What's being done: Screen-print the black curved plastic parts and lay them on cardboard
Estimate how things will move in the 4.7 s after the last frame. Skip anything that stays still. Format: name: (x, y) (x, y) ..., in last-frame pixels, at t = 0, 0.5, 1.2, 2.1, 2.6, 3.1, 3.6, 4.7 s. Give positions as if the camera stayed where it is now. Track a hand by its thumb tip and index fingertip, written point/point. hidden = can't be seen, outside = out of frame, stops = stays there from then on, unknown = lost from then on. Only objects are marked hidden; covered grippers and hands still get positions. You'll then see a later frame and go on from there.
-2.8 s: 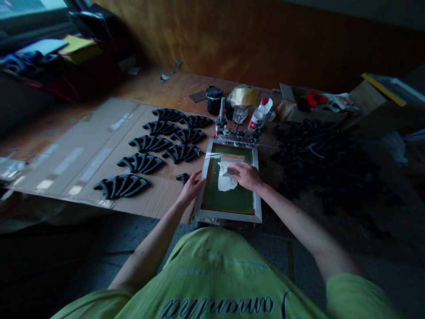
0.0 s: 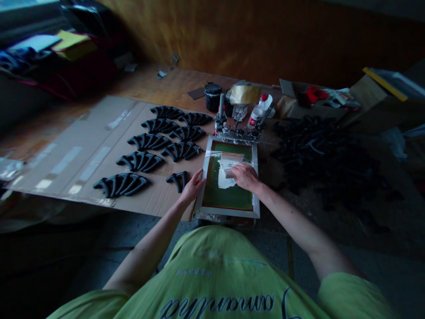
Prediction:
hinged screen-printing frame: (230, 177) (231, 178) (257, 119) (253, 116) (253, 116) (235, 174) (230, 176) hidden
small squeegee: (231, 172) (232, 184) hidden hidden hidden (235, 145) (231, 173) (238, 136)
black curved plastic part: hidden hidden (233, 178) (210, 181) (167, 186) stops
black curved plastic part: hidden hidden hidden (277, 187) (228, 179) hidden hidden (161, 188)
left hand: (206, 180)/(202, 171) (206, 179)/(203, 171) (187, 119)/(199, 123) unknown
right hand: (234, 175)/(231, 176) (235, 185)/(228, 184) (246, 170)/(250, 170) (281, 189)/(278, 185) (231, 180)/(228, 177) (264, 162)/(259, 156) (235, 177)/(231, 178) (265, 150)/(265, 150)

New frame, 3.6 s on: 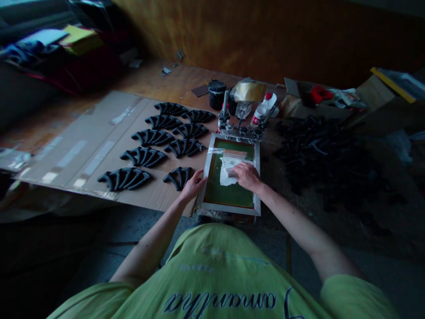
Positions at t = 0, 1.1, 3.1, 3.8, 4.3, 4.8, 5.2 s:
hinged screen-printing frame: (232, 175) hidden (236, 175) (231, 174) (232, 174) (250, 147) (266, 116)
small squeegee: (233, 171) (241, 134) (241, 134) (238, 183) (237, 172) (243, 127) (243, 127)
right hand: (237, 175)/(233, 175) (268, 148)/(268, 149) (260, 165)/(258, 161) (241, 184)/(238, 186) (235, 177)/(230, 172) (267, 154)/(266, 153) (237, 176)/(238, 177)

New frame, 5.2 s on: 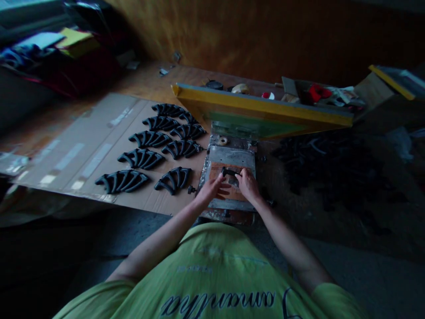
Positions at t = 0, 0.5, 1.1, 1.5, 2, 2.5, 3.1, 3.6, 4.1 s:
hinged screen-printing frame: (251, 114) (251, 114) (251, 114) (251, 114) (251, 114) (233, 171) (228, 175) (228, 175) (247, 137)
small squeegee: (239, 127) (239, 127) (239, 127) (239, 127) (239, 127) (239, 127) (229, 181) (231, 177) (240, 117)
black curved plastic part: (187, 175) (187, 175) (185, 175) (191, 169) (195, 147) (190, 165) stops
black curved plastic part: (179, 175) (179, 175) (178, 176) (183, 170) (188, 146) (185, 156) (183, 165) stops
black curved plastic part: (172, 178) (172, 178) (169, 177) (175, 169) (180, 145) (175, 165) stops
black curved plastic part: (163, 184) (163, 184) (162, 182) (167, 171) (173, 145) (167, 167) stops
black curved plastic part: (230, 173) (152, 196) (154, 190) (159, 174) (166, 148) (158, 169) stops
black curved plastic part: hidden hidden (275, 176) (232, 178) (227, 174) hidden hidden hidden (179, 191)
left hand: (225, 171)/(228, 178) (160, 191)/(168, 195) (186, 186)/(177, 181) (189, 181)/(182, 174) (191, 152)/(187, 146) (195, 152)/(202, 156) (206, 176)/(204, 169) (206, 176)/(204, 169) (189, 123)/(202, 128)
right hand: (235, 176)/(236, 178) (266, 191)/(263, 178) (271, 176)/(273, 173) (239, 179)/(237, 178) (225, 182)/(224, 170) unknown

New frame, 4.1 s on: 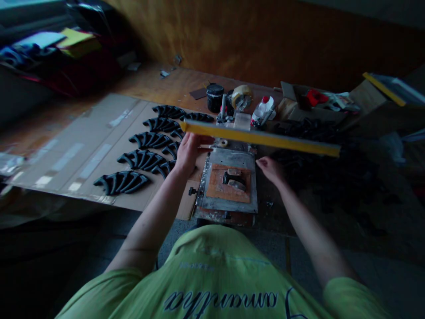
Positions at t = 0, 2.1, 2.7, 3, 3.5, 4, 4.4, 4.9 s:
hinged screen-printing frame: (251, 139) (255, 119) (255, 119) (253, 134) (229, 176) (229, 177) (229, 177) (253, 132)
small squeegee: (242, 122) (242, 122) (242, 122) (242, 122) (233, 159) (235, 180) (233, 168) (244, 117)
black curved plastic part: hidden (275, 173) (229, 178) (227, 179) hidden hidden hidden (232, 178)
left hand: (193, 125)/(205, 130) (182, 157)/(182, 162) (187, 121)/(192, 127) (189, 118)/(204, 128) (205, 180)/(203, 170) (205, 179)/(203, 171) (206, 179)/(203, 170) (195, 125)/(205, 130)
right hand: (255, 161)/(257, 162) (272, 177)/(272, 172) (233, 183)/(227, 178) (225, 187)/(224, 175) (235, 163)/(236, 151) (237, 183)/(233, 185) (230, 174)/(228, 167) (249, 168)/(252, 169)

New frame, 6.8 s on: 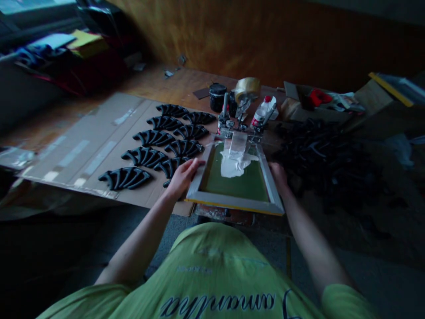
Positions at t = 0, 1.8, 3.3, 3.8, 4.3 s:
hinged screen-printing frame: (235, 174) (254, 118) (254, 124) (230, 175) (231, 175)
small squeegee: (238, 144) hidden hidden (234, 158) (236, 175)
black curved plastic part: hidden (231, 176) hidden (166, 187) (166, 187)
left hand: (198, 160)/(205, 162) (202, 125)/(210, 129) (190, 112)/(208, 120) (207, 178)/(204, 171) (206, 177)/(205, 174)
right hand: (261, 164)/(256, 161) (237, 177)/(240, 178) (241, 178)/(235, 173) (235, 163)/(236, 154) (236, 180)/(233, 180)

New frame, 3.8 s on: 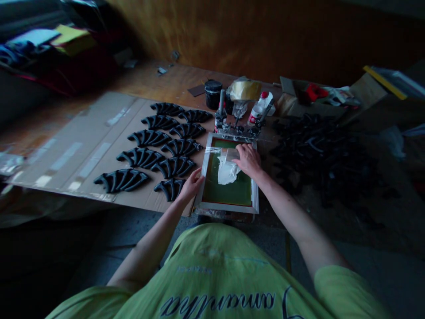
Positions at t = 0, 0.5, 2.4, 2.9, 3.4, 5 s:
hinged screen-printing frame: (229, 173) (230, 173) (257, 112) (257, 112) (237, 168) (253, 130)
small squeegee: (233, 156) (235, 173) hidden hidden (239, 138) (239, 138)
black curved plastic part: hidden hidden (287, 182) (229, 175) hidden (231, 174)
left hand: (206, 177)/(202, 170) (205, 176)/(204, 173) (166, 194)/(163, 199) (184, 162)/(180, 169) (194, 150)/(204, 153) (189, 120)/(204, 125)
right hand: (233, 161)/(234, 152) (235, 178)/(233, 178) (288, 184)/(287, 179) (232, 175)/(226, 173) unknown

